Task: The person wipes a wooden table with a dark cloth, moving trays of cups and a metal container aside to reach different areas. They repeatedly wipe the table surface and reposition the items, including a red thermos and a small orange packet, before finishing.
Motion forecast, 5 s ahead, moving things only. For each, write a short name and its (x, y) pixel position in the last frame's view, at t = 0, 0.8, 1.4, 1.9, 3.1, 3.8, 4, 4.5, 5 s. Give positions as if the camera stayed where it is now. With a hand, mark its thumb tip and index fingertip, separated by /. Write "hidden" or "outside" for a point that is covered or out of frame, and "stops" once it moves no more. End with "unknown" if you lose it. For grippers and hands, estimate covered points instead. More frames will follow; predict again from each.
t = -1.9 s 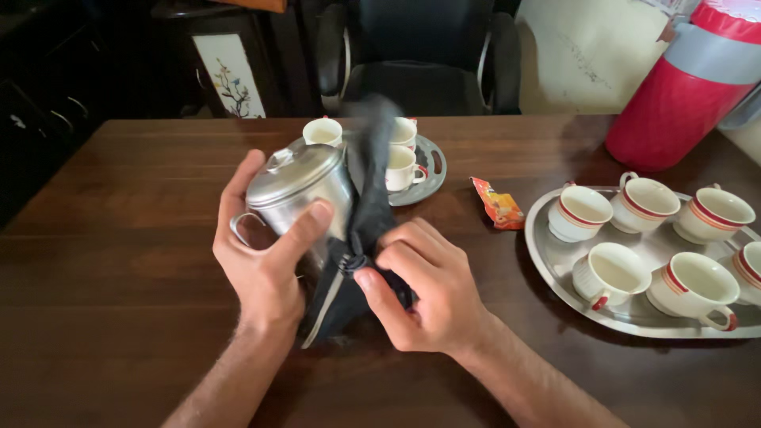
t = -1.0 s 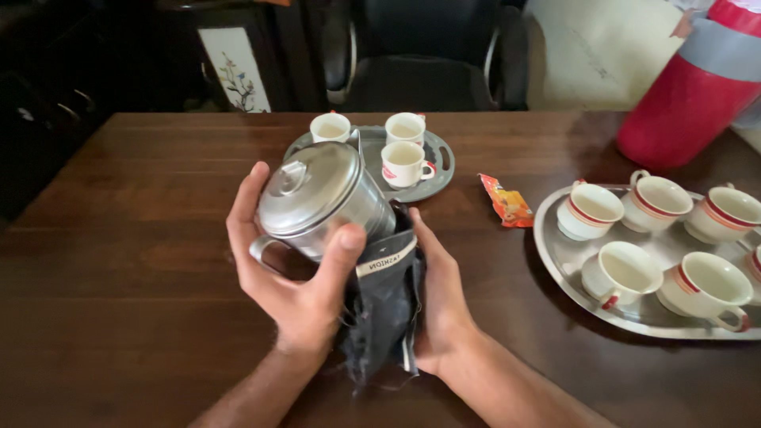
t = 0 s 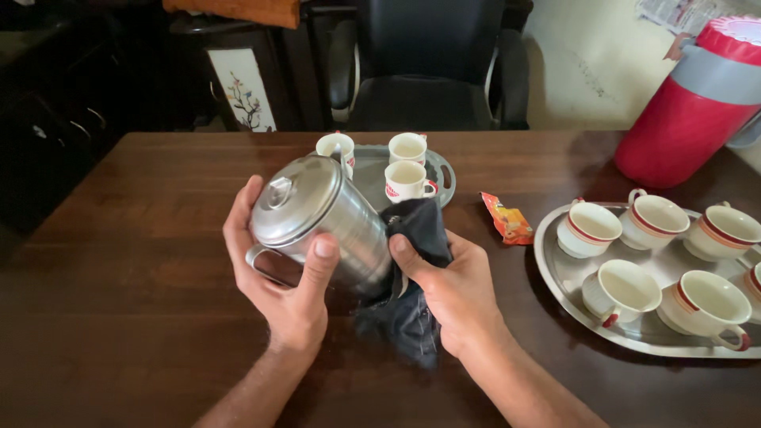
steel jug with lid: (323, 226) (343, 255) (352, 266) (354, 263) (388, 248) (343, 229) (356, 250) (394, 276) (399, 249)
dark cloth: (410, 279) (391, 309) (391, 286) (398, 223) (431, 307) (401, 263) (402, 211) (394, 202) (394, 258)
left hand: (330, 240)/(256, 187) (267, 227)/(297, 193) (283, 234)/(309, 200) (297, 235)/(323, 195) (378, 270)/(318, 177) (369, 236)/(346, 200) (327, 222)/(349, 192) (427, 291)/(376, 227) (417, 294)/(377, 213)
right hand: (398, 240)/(393, 243) (396, 232)/(386, 190) (397, 224)/(402, 176) (376, 249)/(418, 187) (432, 220)/(398, 237) (425, 267)/(406, 209) (384, 286)/(385, 205) (415, 237)/(394, 212) (431, 299)/(409, 304)

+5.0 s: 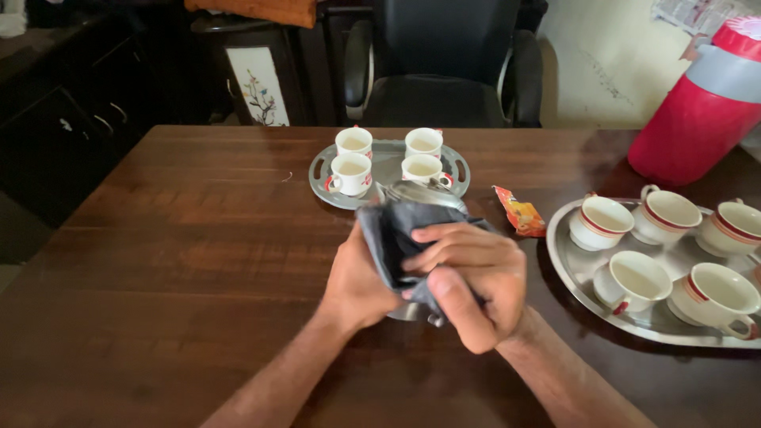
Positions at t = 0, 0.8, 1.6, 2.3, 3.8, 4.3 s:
steel jug with lid: (414, 238) (333, 227) (288, 220) stops
dark cloth: (410, 244) (482, 227) (504, 203) (612, 181) (475, 243) (451, 230)
small orange packet: (520, 213) (520, 213) (520, 213) (509, 207) (470, 175) (430, 166)
left hand: (429, 282)/(392, 205) (344, 281)/(337, 180) (217, 179)/(180, 109) (510, 201)/(477, 204) (461, 199)/(469, 163) (432, 187)/(445, 175)
right hand: (445, 282)/(424, 287) (503, 163)/(483, 185) (530, 144)/(512, 174) (661, 123)/(657, 140) (514, 160)/(495, 160) (457, 186)/(486, 142)

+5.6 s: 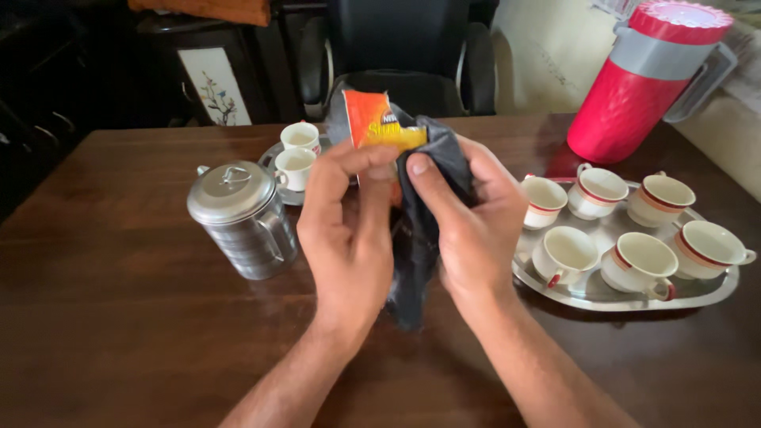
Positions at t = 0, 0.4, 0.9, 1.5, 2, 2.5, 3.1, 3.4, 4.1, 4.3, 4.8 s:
dark cloth: (419, 220) (437, 217) (437, 240) (437, 269) (449, 283) (438, 276) (443, 280) (448, 281) (456, 272) (456, 271) (440, 226)
small orange packet: (378, 133) (387, 173) (409, 172) (404, 204) (412, 233) (405, 217) (412, 223) (410, 220) (406, 220) (410, 210) (369, 205)
left hand: (383, 169)/(386, 158) (392, 207)/(356, 146) (391, 215)/(327, 151) (389, 226)/(395, 224) (379, 228)/(389, 256) (384, 230)/(390, 257) (385, 231)/(380, 223) (377, 213)/(382, 210) (360, 204)/(345, 204) (365, 221)/(349, 195) (377, 215)/(367, 186)
right hand: (419, 162)/(426, 136) (470, 167)/(444, 121) (438, 181)/(446, 168) (422, 184)/(433, 214) (421, 179)/(432, 224) (434, 169)/(430, 209) (418, 179)/(429, 208) (432, 171)/(433, 214) (435, 171)/(456, 218) (446, 158)/(465, 210) (491, 140)/(476, 174)

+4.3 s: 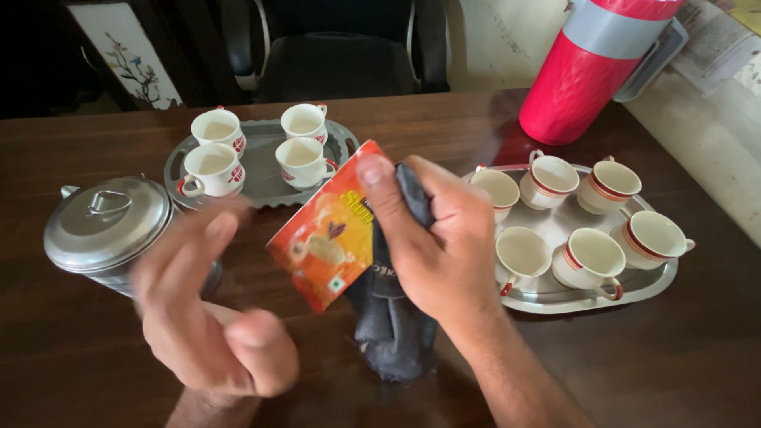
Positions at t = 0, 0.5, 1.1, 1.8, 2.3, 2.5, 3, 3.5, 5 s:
dark cloth: (390, 297) (369, 245) (303, 170) (308, 202) (334, 280) stops
small orange packet: (329, 232) (287, 221) (277, 226) (287, 226) (278, 198) (321, 203) (407, 235) (665, 314) (697, 339)
left hand: (276, 247)/(251, 217) (298, 231)/(284, 196) (236, 216)/(305, 192) (271, 223)/(311, 200) (286, 213)/(279, 186) (326, 237)/(333, 202) (398, 287)/(388, 216) (684, 385)/(660, 298) (454, 124)/(425, 96)
right hand: (368, 165)/(398, 222) (422, 140)/(409, 178) (284, 233)/(290, 164) (308, 204)/(314, 157) (337, 188)/(344, 158) (351, 172)/(338, 157) (424, 207)/(421, 182) (703, 297)/(696, 270) (549, 225)/(556, 189)

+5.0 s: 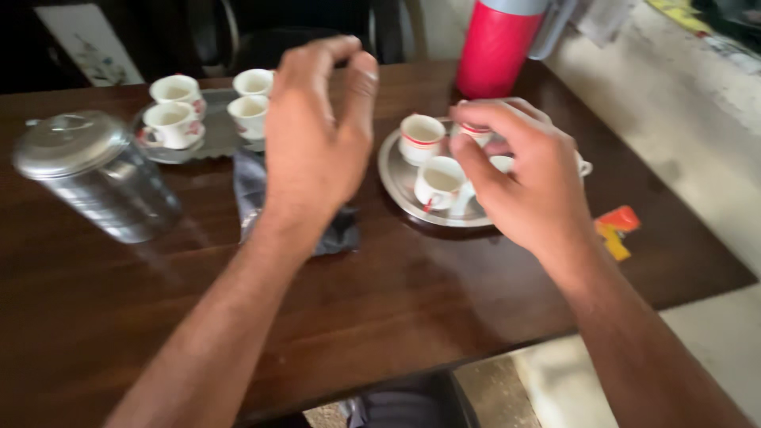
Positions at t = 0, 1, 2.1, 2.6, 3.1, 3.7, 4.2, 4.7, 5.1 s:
steel jug with lid: (97, 176) (97, 176) (97, 176) (97, 176) (97, 176) (97, 176) (137, 156) (416, 185) (532, 245)
dark cloth: (291, 212) (291, 212) (291, 212) (291, 212) (291, 212) (312, 259) (293, 235) (281, 216) (306, 225)
gray tray with four cups: (218, 122) (246, 121) (351, 106) (383, 105) stops
left hand: (370, 57)/(352, 42) (178, 83)/(150, 103) (266, 83)/(295, 121) (288, 77)/(312, 103) (235, 115)/(245, 92) (152, 156)/outside (180, 137)/(53, 100) (469, 217)/(395, 111) (582, 299)/(513, 164)
right hand: (456, 138)/(459, 111) (310, 127)/(321, 111) (353, 99)/(378, 59) (344, 91)/(344, 49) (303, 81)/(289, 53) (255, 294)/(277, 226) (249, 255)/(266, 207) (254, 250)/(269, 208) (271, 247)/(284, 203)

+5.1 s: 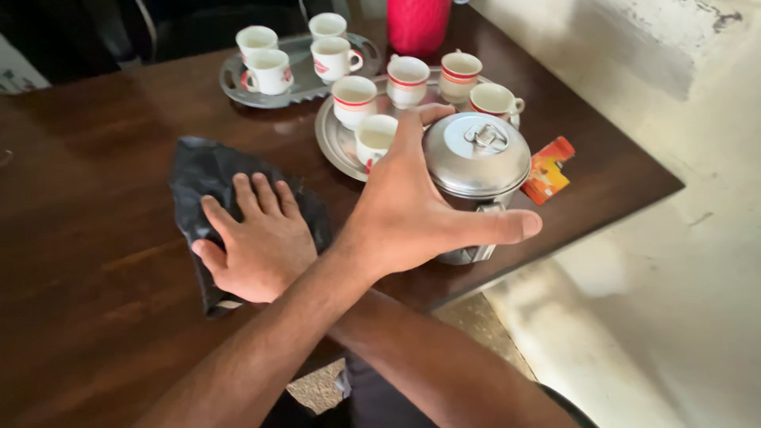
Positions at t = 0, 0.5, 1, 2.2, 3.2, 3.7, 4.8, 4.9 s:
steel jug with lid: (473, 184) (502, 171) (435, 194) (435, 194) hidden hidden hidden hidden
dark cloth: (238, 214) (254, 203) (313, 201) (207, 129) (208, 101) (56, 148) (59, 142) (42, 142)
left hand: (528, 228)/(442, 103) (566, 222)/(462, 75) (110, 122)/(100, 109) (8, 204)/outside outside outside outside outside
right hand: (201, 246)/(206, 194) (219, 234)/(226, 184) (255, 243)/(289, 185) (151, 144)/(172, 109) (147, 100)/(177, 78) outside/(2, 144) outside outside

